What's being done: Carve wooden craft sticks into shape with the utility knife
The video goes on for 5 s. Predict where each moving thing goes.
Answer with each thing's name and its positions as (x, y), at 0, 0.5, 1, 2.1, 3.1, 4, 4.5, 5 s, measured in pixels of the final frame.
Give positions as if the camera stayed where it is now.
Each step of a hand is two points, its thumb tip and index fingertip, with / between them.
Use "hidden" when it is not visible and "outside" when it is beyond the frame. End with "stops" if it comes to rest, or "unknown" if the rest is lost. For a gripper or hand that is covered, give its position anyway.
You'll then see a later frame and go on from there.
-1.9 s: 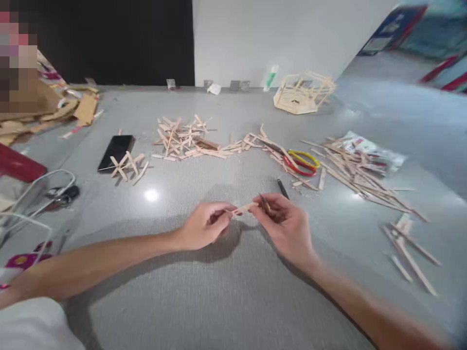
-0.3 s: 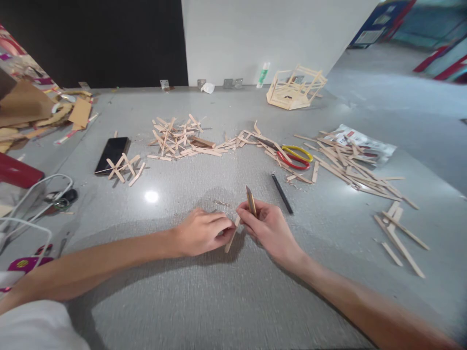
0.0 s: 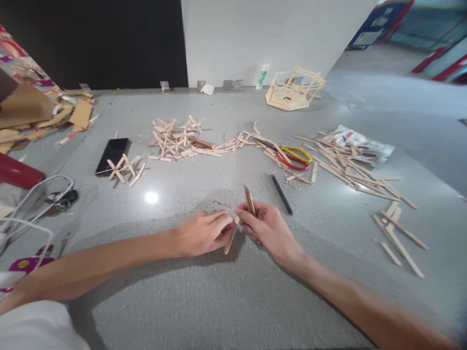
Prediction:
yellow utility knife: (251, 205) (253, 205) (255, 205) (252, 205) (258, 203) (258, 208) (258, 206) (268, 214)
left hand: (229, 229)/(226, 234) (233, 227)/(227, 233) (236, 227)/(235, 232) (223, 217)/(221, 224) (242, 222)/(238, 229) (231, 229)/(228, 232) (244, 230)/(233, 238) (239, 242)/(230, 248)
right hand: (235, 211)/(239, 218) (236, 209)/(240, 218) (238, 207)/(244, 217) (238, 204)/(243, 218) (244, 203)/(250, 218) (244, 211)/(249, 220) (244, 211)/(248, 221) (251, 218)/(257, 229)

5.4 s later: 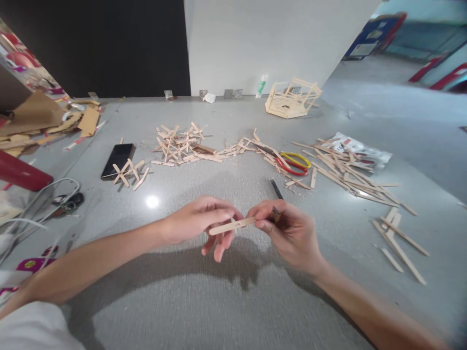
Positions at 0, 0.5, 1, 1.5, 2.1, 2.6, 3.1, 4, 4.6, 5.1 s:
wooden craft stick: (233, 226) (236, 223) (237, 221) (238, 231) (235, 242) (234, 251) (235, 261) (243, 250) (236, 249) (237, 223)
yellow utility knife: (274, 216) (273, 220) (273, 225) (277, 211) (269, 216) (264, 218) (257, 221) (266, 214) (261, 214) (270, 205)
left hand: (243, 213)/(241, 235) (237, 227)/(241, 239) (233, 225)/(227, 239) (240, 223)/(243, 232) (234, 234)/(236, 240) (234, 241)/(234, 246) (231, 249)/(234, 252) (244, 238)/(251, 237) (236, 240)/(239, 245) (226, 211)/(225, 223)
right hand: (254, 219)/(259, 224) (251, 217)/(256, 220) (247, 220)/(251, 223) (255, 212)/(257, 223) (248, 219)/(253, 229) (248, 228)/(250, 233) (244, 231)/(247, 240) (254, 222)/(253, 228) (247, 221)/(247, 230) (254, 207)/(255, 218)

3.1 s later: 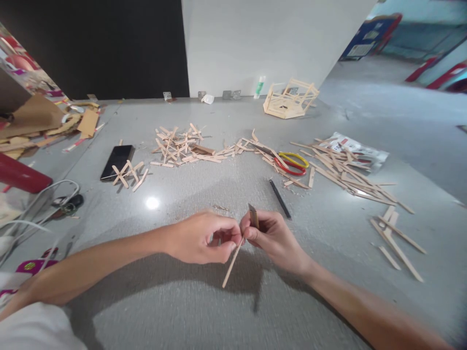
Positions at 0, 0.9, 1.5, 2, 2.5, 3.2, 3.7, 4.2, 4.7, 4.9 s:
wooden craft stick: (233, 261) (242, 249) (235, 249) (235, 223) (237, 216) (245, 217) (244, 196) (244, 205) (212, 218) (209, 216)
yellow utility knife: (255, 221) (264, 213) (259, 214) (268, 205) (277, 201) (280, 206) (249, 216) (246, 220) (237, 216) (226, 220)
left hand: (229, 248)/(232, 252) (242, 237)/(250, 236) (235, 240)/(238, 245) (224, 211)/(223, 223) (236, 201)/(241, 219) (241, 218)/(244, 232) (222, 200)/(216, 226) (224, 210)/(216, 229) (218, 199)/(203, 213) (218, 202)/(205, 214)
right hand: (242, 231)/(246, 240) (252, 222)/(251, 228) (245, 221)/(245, 230) (252, 206)/(253, 218) (258, 204)/(261, 212) (262, 205)/(265, 206) (262, 224)/(252, 204) (268, 234)/(258, 216) (247, 224)/(234, 214) (240, 231)/(223, 219)

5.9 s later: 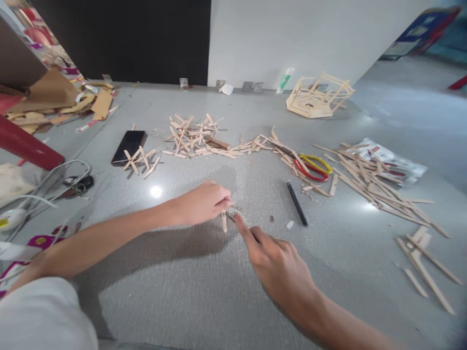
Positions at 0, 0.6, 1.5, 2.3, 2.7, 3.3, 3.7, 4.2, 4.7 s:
wooden craft stick: (224, 218) (224, 221) (223, 222) (222, 222) (226, 223) (247, 223) (260, 211) (265, 214) (256, 212)
yellow utility knife: (232, 219) (232, 221) (233, 225) (235, 226) (239, 226) (269, 226) (278, 226) (275, 229) (272, 230)
left hand: (230, 202)/(214, 208) (232, 204)/(217, 212) (235, 206)/(217, 215) (235, 210)/(219, 219) (239, 211)/(223, 219) (249, 199)/(239, 211) (250, 206)/(256, 200) (254, 224)/(258, 226) (256, 228)/(253, 232)
right hand: (266, 248)/(235, 219) (262, 249)/(234, 222) (254, 238)/(232, 226) (254, 234)/(232, 225) (254, 233)/(236, 227) (253, 226)/(237, 238) (260, 228)/(249, 234) (257, 231)/(251, 245) (255, 230)/(250, 252)

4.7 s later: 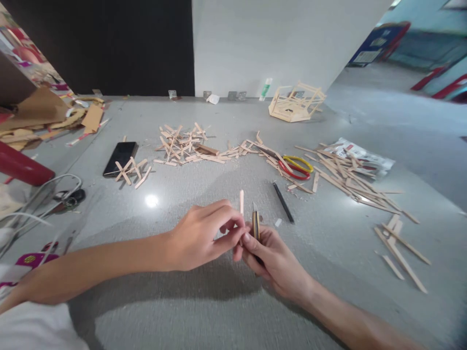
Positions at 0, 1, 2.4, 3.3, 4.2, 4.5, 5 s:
wooden craft stick: (242, 213) (244, 214) (246, 212) (235, 219) (236, 216) (232, 216) (227, 222)
yellow utility knife: (256, 228) (258, 228) (262, 224) (271, 230) (259, 237) (268, 232) (285, 263)
left hand: (241, 228)/(240, 231) (237, 222)/(238, 223) (242, 219)/(243, 232) (238, 226)/(234, 234) (237, 199)/(234, 211) (237, 194)/(230, 208) (238, 203)/(225, 218)
right hand: (241, 229)/(239, 251) (236, 232)/(235, 246) (239, 227)/(238, 231) (240, 230)/(245, 239) (254, 214)/(242, 220) (277, 216)/(264, 217) (255, 243)/(252, 236)

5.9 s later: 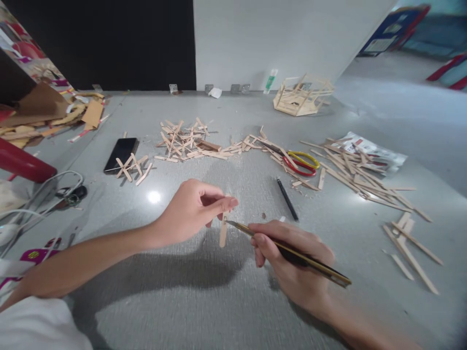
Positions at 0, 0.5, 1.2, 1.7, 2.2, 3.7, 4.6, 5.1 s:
wooden craft stick: (224, 225) (227, 224) (227, 222) (226, 222) (226, 224) (233, 217) (241, 206) (241, 210)
yellow utility knife: (287, 251) (283, 232) (286, 235) (292, 234) (290, 245) (295, 240) (282, 260) (271, 246)
left hand: (241, 204)/(221, 222) (238, 197)/(226, 218) (239, 195)/(226, 218) (237, 196)/(224, 219) (240, 200)/(220, 221) (236, 191)/(228, 210) (247, 225)/(241, 228) (237, 217)/(236, 225)
right hand: (255, 232)/(247, 231) (262, 221)/(251, 222) (261, 223)/(253, 221) (266, 222)/(257, 220) (257, 229)/(251, 227) (271, 214)/(249, 214) (247, 229)/(244, 247) (247, 232)/(245, 246)

